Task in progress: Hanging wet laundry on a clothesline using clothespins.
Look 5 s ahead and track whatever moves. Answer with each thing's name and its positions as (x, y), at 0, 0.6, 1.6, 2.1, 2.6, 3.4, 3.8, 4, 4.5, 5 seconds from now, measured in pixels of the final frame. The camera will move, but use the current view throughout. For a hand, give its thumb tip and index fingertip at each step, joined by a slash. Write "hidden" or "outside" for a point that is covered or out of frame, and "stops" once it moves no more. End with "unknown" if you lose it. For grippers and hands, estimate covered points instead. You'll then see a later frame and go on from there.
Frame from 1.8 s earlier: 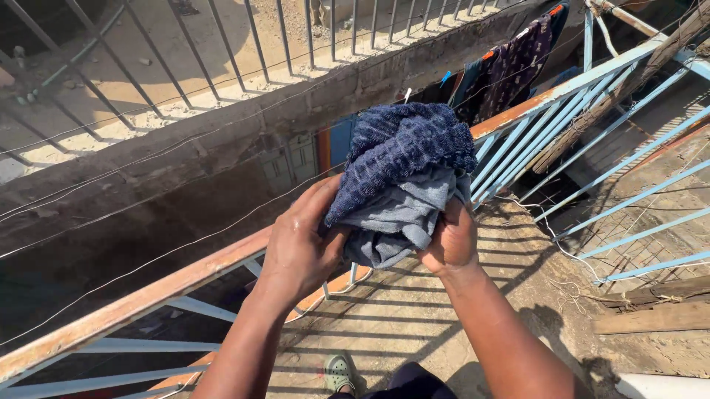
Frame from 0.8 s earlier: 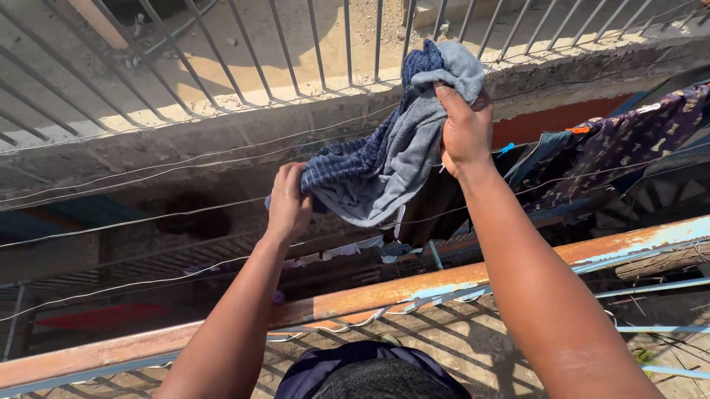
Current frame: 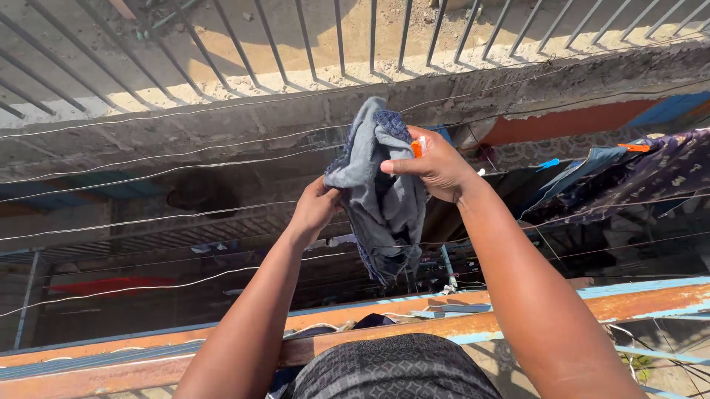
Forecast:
grey and navy knit garment: (379, 188) (324, 193) (312, 221) (321, 207) (319, 205) (305, 204) (299, 209) (299, 215) (308, 211) (308, 222)
orange clothespin: (418, 146) (420, 141) (388, 202) (411, 160) (409, 166) (410, 167) (406, 163) (393, 168) (397, 168) (397, 189)
white clothespin: hidden (426, 140) (393, 199) (416, 158) (416, 165) (416, 166) (412, 162) (402, 164) (400, 166) (402, 185)
left hand: (343, 194)/(346, 182) (263, 174)/(274, 170) (258, 227)/(260, 214) (241, 185)/(252, 184) (240, 193)/(253, 200) (217, 199)/(211, 196) (210, 202)/(207, 198) (209, 208)/(205, 192) (224, 196)/(207, 187) (229, 223)/(219, 221)
right hand: (387, 165)/(376, 139) (395, 150)/(401, 148) (376, 209)/(377, 208) (398, 155)/(401, 162) (395, 170)/(408, 173) (399, 175)/(400, 174) (390, 174)/(394, 171) (386, 182)/(385, 176) (391, 182)/(391, 174) (385, 202)/(400, 202)

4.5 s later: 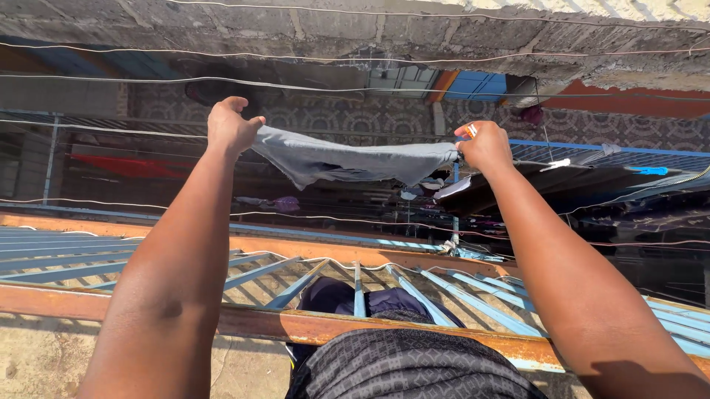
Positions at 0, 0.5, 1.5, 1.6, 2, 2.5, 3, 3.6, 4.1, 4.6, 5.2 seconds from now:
grey and navy knit garment: (353, 161) (350, 172) (346, 173) (353, 174) (341, 169) (340, 174) (330, 180) (328, 179) (328, 180) (330, 174) (361, 195)
orange clothespin: (468, 131) (460, 157) (487, 156) (491, 156) (503, 156) (454, 163) hidden hidden hidden (450, 162) (450, 162)
white clothespin: (473, 130) (469, 153) (495, 152) (500, 162) (503, 163) (470, 152) (447, 163) (438, 164) (432, 165) (475, 144) (416, 141)
left hand: (260, 120)/(242, 105) (261, 152)/(250, 147) (248, 141)/(235, 125) (319, 139)/(314, 125) (445, 175)/(445, 158) (434, 173)/(440, 164) (430, 179)/(433, 172) (431, 176)/(430, 176) (429, 177)/(431, 176) (427, 172)/(422, 145) (314, 183)/(298, 166)
right hand: (455, 146)/(458, 136) (441, 168)/(459, 173) (477, 151)/(477, 165) (493, 139)/(480, 154) (520, 124)/(499, 148) (457, 148)/(455, 160) (441, 161)/(445, 166) (440, 174)/(442, 178) (434, 179)/(439, 176) (465, 144)/(471, 138) (415, 138)/(420, 165)

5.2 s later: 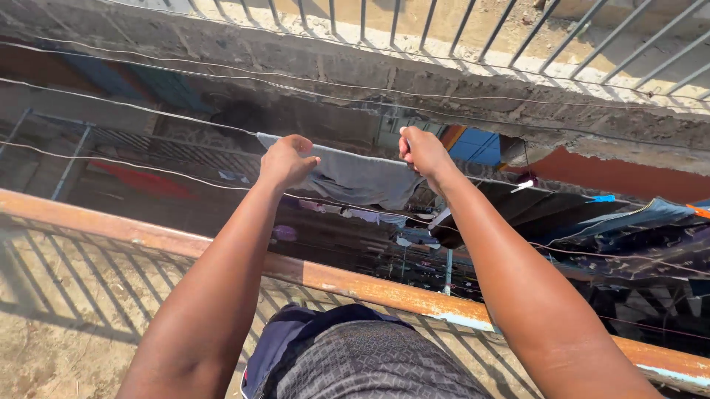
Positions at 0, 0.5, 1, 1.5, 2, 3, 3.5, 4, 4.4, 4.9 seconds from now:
grey and navy knit garment: (355, 175) (306, 168) (340, 162) (338, 167) (338, 163) (287, 173) (287, 173) hidden hidden hidden
white clothespin: (403, 131) (323, 145) (286, 144) hidden hidden hidden (127, 210) hidden hidden hidden
left hand: (318, 161)/(307, 147) (251, 149)/(250, 137) (266, 145)/(270, 139) (268, 146)/(270, 145) (266, 144)/(269, 144) (112, 114)/(112, 98) outside outside outside outside
right hand: (402, 129)/(404, 151) (320, 141)/(322, 146) (282, 138)/(284, 142) (276, 145)/(282, 146) (276, 145)/(280, 144) (187, 120)/(212, 96) outside outside outside outside

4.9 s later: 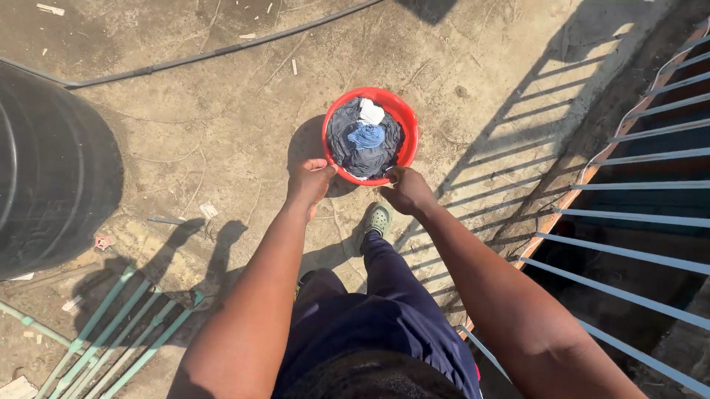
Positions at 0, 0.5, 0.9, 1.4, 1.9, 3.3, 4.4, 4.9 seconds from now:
dark grey and navy garment: (362, 150) (362, 150) (348, 142) (350, 104) (346, 100) (480, 6) outside (404, 29)
left hand: (336, 166)/(328, 162) (342, 148)/(335, 150) (334, 158)/(328, 160) (318, 124)/(326, 135) (320, 71)/(349, 75) outside outside (303, 60)/outside
right hand: (378, 190)/(387, 178) (361, 157)/(363, 147) (339, 156)/(352, 136) (365, 82)/(354, 87) (374, 96)/(364, 94) (468, 43)/outside (385, 87)/outside (436, 56)/outside

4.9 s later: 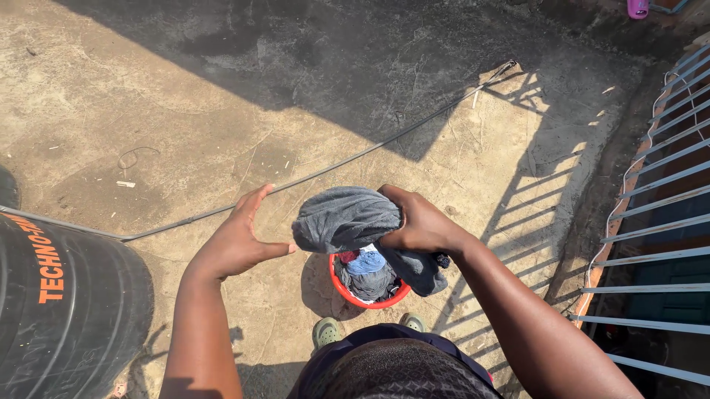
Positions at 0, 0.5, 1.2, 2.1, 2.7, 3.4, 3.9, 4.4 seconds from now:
dark grey and navy garment: (361, 224) (391, 221) (375, 212) (402, 237) (389, 241) (413, 244) (394, 260) (382, 256)
left hand: (294, 252)/(268, 181) (375, 227)/(379, 161) (364, 197)/(372, 170) (364, 184)/(399, 143) (396, 215)/(390, 209) (390, 198)/(415, 154) (405, 216)/(396, 215) (389, 217)/(383, 219)
right hand: (383, 240)/(376, 193) (396, 245)/(385, 181) (386, 230)/(391, 175) (413, 250)/(373, 247) (373, 264)/(394, 243) (407, 240)/(379, 257) (375, 260)/(382, 241) (376, 250)/(398, 231)

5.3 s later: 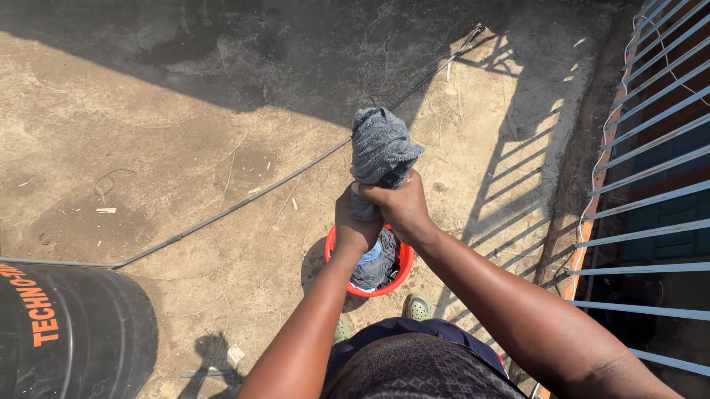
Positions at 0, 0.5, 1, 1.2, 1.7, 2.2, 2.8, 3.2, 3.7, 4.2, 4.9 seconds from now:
dark grey and navy garment: (380, 157) (376, 161) (396, 165) (390, 156) (362, 185) (354, 155) (378, 157) (341, 214) (354, 181) (342, 182) (351, 208)
left hand: (388, 203)/(376, 185) (379, 240)/(385, 221) (380, 200)/(359, 169) (378, 189)/(361, 172) (379, 247)/(384, 242) (390, 219)/(387, 196) (362, 231)/(368, 180) (345, 169)/(389, 151) (380, 186)/(357, 165) (364, 184)/(348, 175) (384, 252)/(360, 203)
right hand: (359, 186)/(363, 166) (364, 198)/(358, 179) (371, 177)/(374, 182) (366, 178)/(372, 173) (361, 207)/(356, 178) (380, 187)/(376, 153) (393, 215)/(373, 218) (409, 250)/(380, 274) (357, 248)/(356, 231) (356, 241)/(372, 216) (374, 273)/(363, 271)

